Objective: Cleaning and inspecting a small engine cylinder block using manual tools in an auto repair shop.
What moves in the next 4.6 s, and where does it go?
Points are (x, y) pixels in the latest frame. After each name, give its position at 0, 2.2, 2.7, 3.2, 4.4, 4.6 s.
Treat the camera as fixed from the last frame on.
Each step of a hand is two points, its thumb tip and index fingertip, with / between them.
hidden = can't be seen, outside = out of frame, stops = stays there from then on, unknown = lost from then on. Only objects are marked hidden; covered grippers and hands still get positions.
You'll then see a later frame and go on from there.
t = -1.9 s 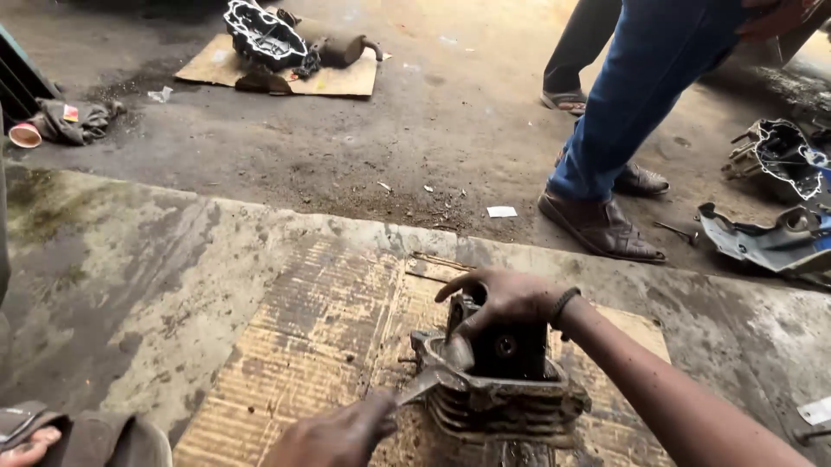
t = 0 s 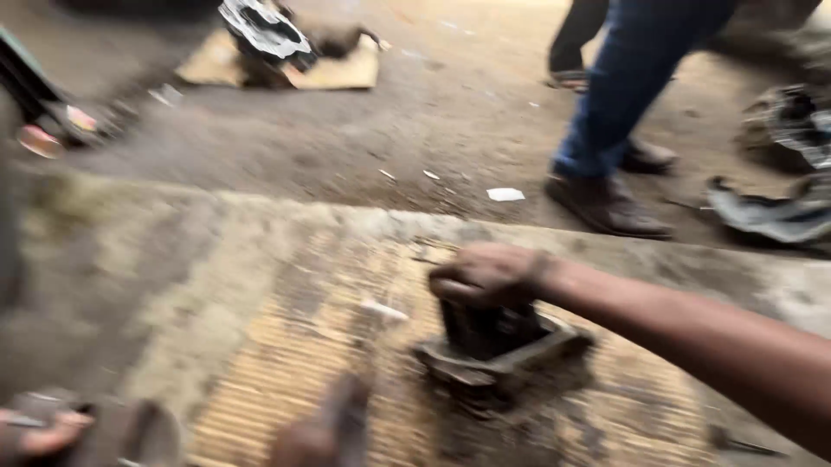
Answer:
dark finned engine cylinder head: (500, 350) (473, 339) (464, 343) (462, 345) (463, 336) (459, 331)
flat metal scraper blade: hidden hidden outside hidden (388, 381) (388, 378)
right hand: (441, 288)/(440, 286) (508, 316)/(512, 310) (497, 308)/(500, 308) (499, 313)/(502, 313) (483, 305)/(493, 304) (486, 304)/(494, 307)

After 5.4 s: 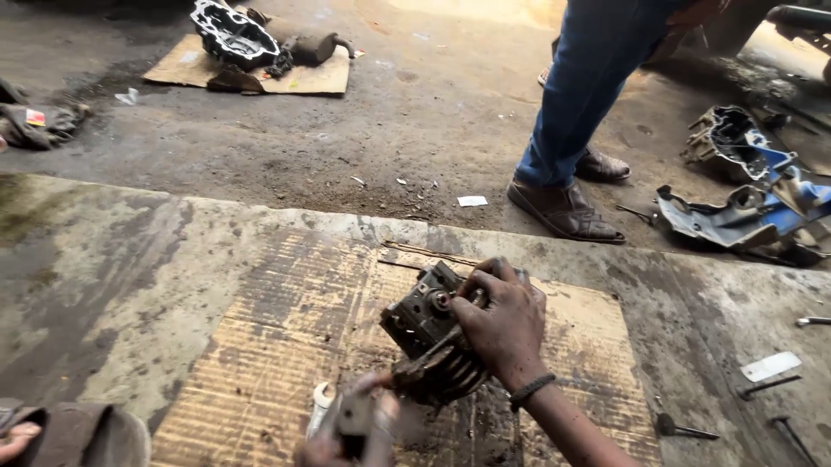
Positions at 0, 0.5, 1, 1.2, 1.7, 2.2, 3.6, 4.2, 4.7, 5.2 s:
dark finned engine cylinder head: (435, 335) (437, 332) (435, 333) (436, 334) (443, 342) (439, 343) (439, 353) (441, 341) (447, 335) (442, 343)
flat metal scraper blade: (356, 415) (377, 408) (401, 385) (404, 390) (411, 393) (423, 409) hidden hidden (377, 346) hidden
left hand: (383, 407)/(380, 395) (379, 410)/(377, 400) (383, 404)/(372, 400) (395, 419)/(388, 420) (410, 403)/(397, 400) (412, 421)/(414, 383) (415, 406)/(403, 401) (406, 384)/(423, 365) (432, 375)/(425, 362) (418, 458)/(412, 453)
right hand: (458, 303)/(466, 302) (463, 304)/(470, 304) (459, 304)/(467, 304) (457, 303)/(466, 303) (467, 311)/(472, 303) (482, 321)/(480, 312) (461, 315)/(464, 300) (464, 316)/(465, 302) (469, 310)/(469, 303) (456, 310)/(454, 285)

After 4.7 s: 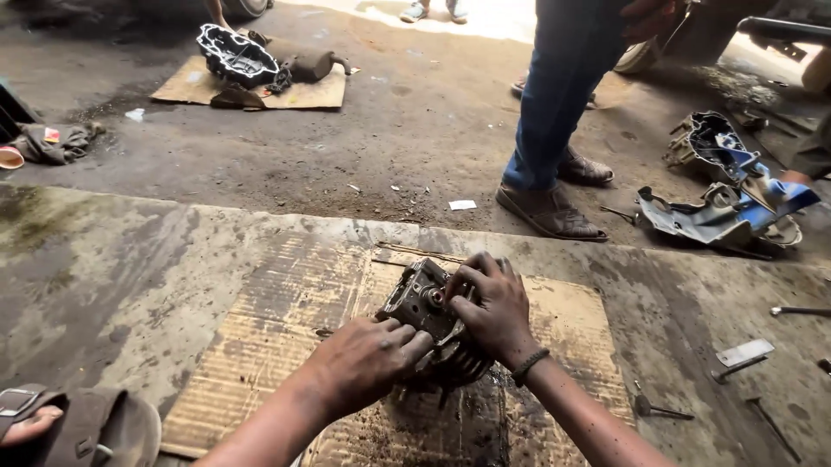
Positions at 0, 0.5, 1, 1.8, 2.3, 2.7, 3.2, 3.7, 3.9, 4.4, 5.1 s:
dark finned engine cylinder head: (435, 324) (431, 331) (419, 333) (420, 335) (419, 348) (417, 332) stops
flat metal scraper blade: (370, 331) hidden hidden (357, 359) (355, 366) (353, 371) (349, 372) (357, 359) (359, 355) (360, 361) (352, 369)
left hand: (420, 358)/(414, 347) (409, 435)/(403, 431) (381, 351)/(393, 335) (396, 364)/(398, 353) (373, 384)/(377, 366) (394, 386)/(395, 361) (397, 366)/(389, 375) (400, 371)/(407, 358) (402, 358)/(409, 347) (395, 361)/(398, 354) (397, 368)/(398, 362)
right hand: (455, 301)/(456, 295) (443, 300)/(441, 279) (417, 293)/(414, 277) (412, 298)/(411, 281) (408, 299)/(401, 269) (414, 297)/(412, 281) (416, 297)/(414, 282) (417, 296)/(416, 282) (419, 297)/(418, 279) (417, 297)/(415, 283) (417, 299)/(416, 275)

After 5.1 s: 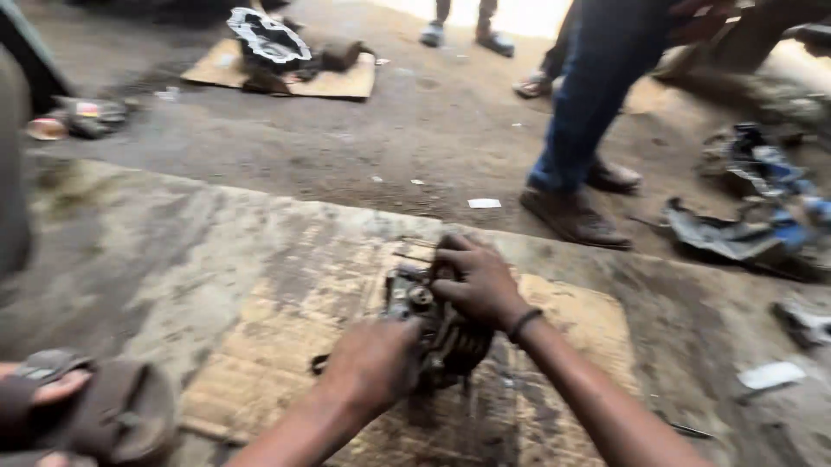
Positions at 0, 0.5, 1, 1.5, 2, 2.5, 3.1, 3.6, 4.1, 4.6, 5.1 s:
dark finned engine cylinder head: (439, 327) (441, 325) (441, 324) (434, 330) (439, 322) (434, 323) (433, 321) (427, 316) (412, 316) (409, 315) (398, 314)
flat metal scraper blade: (370, 353) (374, 361) (424, 351) (364, 401) hidden hidden hidden hidden hidden hidden hidden
left hand: (414, 356)/(415, 350) (410, 352)/(417, 342) (417, 370)/(410, 383) (410, 420)/(401, 405) (421, 343)/(425, 327) (410, 341)/(414, 334) (401, 335)/(405, 326) (407, 351)/(409, 342) (380, 369)/(380, 354) (366, 341)/(366, 315) (388, 350)/(379, 351)
right hand: (438, 290)/(438, 266) (439, 286)/(438, 267) (440, 279)/(440, 270) (435, 280)/(437, 268) (440, 263)/(433, 269) (437, 266)/(430, 276) (434, 264)/(433, 270) (441, 264)/(441, 266) (421, 258)/(425, 262) (403, 246)/(400, 248) (406, 250)/(407, 250)

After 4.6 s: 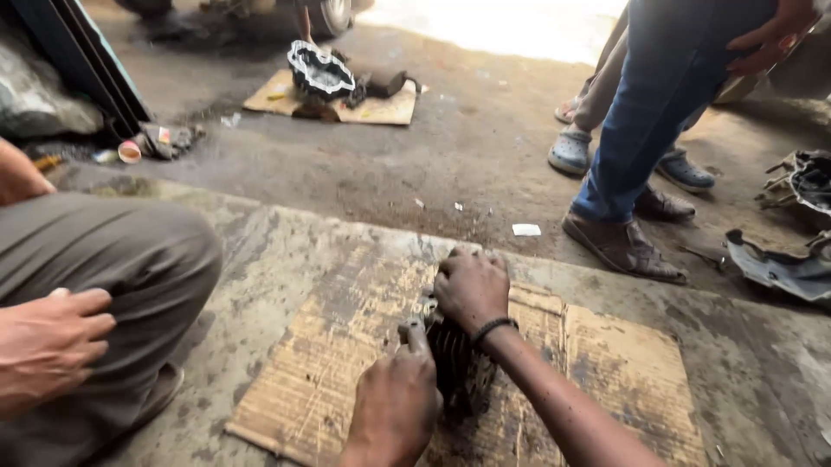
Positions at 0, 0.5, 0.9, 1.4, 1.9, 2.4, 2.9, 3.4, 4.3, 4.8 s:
dark finned engine cylinder head: (452, 348) (442, 346) (451, 349) (460, 346) (463, 350) (461, 354) (458, 349) (458, 355) (473, 355) (474, 343)
left hand: (411, 373)/(410, 347) (432, 384)/(423, 385) (453, 404)/(452, 393) (456, 398)/(453, 398) (471, 424)/(463, 412) (457, 418)/(453, 414) (463, 400)/(464, 410) (490, 462)/(472, 438) (446, 397)/(451, 371) (452, 416)/(448, 371)
right hand: (448, 278)/(444, 279) (451, 283)/(452, 282) (466, 290)/(464, 293) (472, 290)/(475, 295) (485, 295)/(483, 295) (476, 296)/(477, 298) (475, 289)/(472, 292) (469, 287)/(466, 289) (514, 410)/(476, 313) (518, 399)/(487, 310)

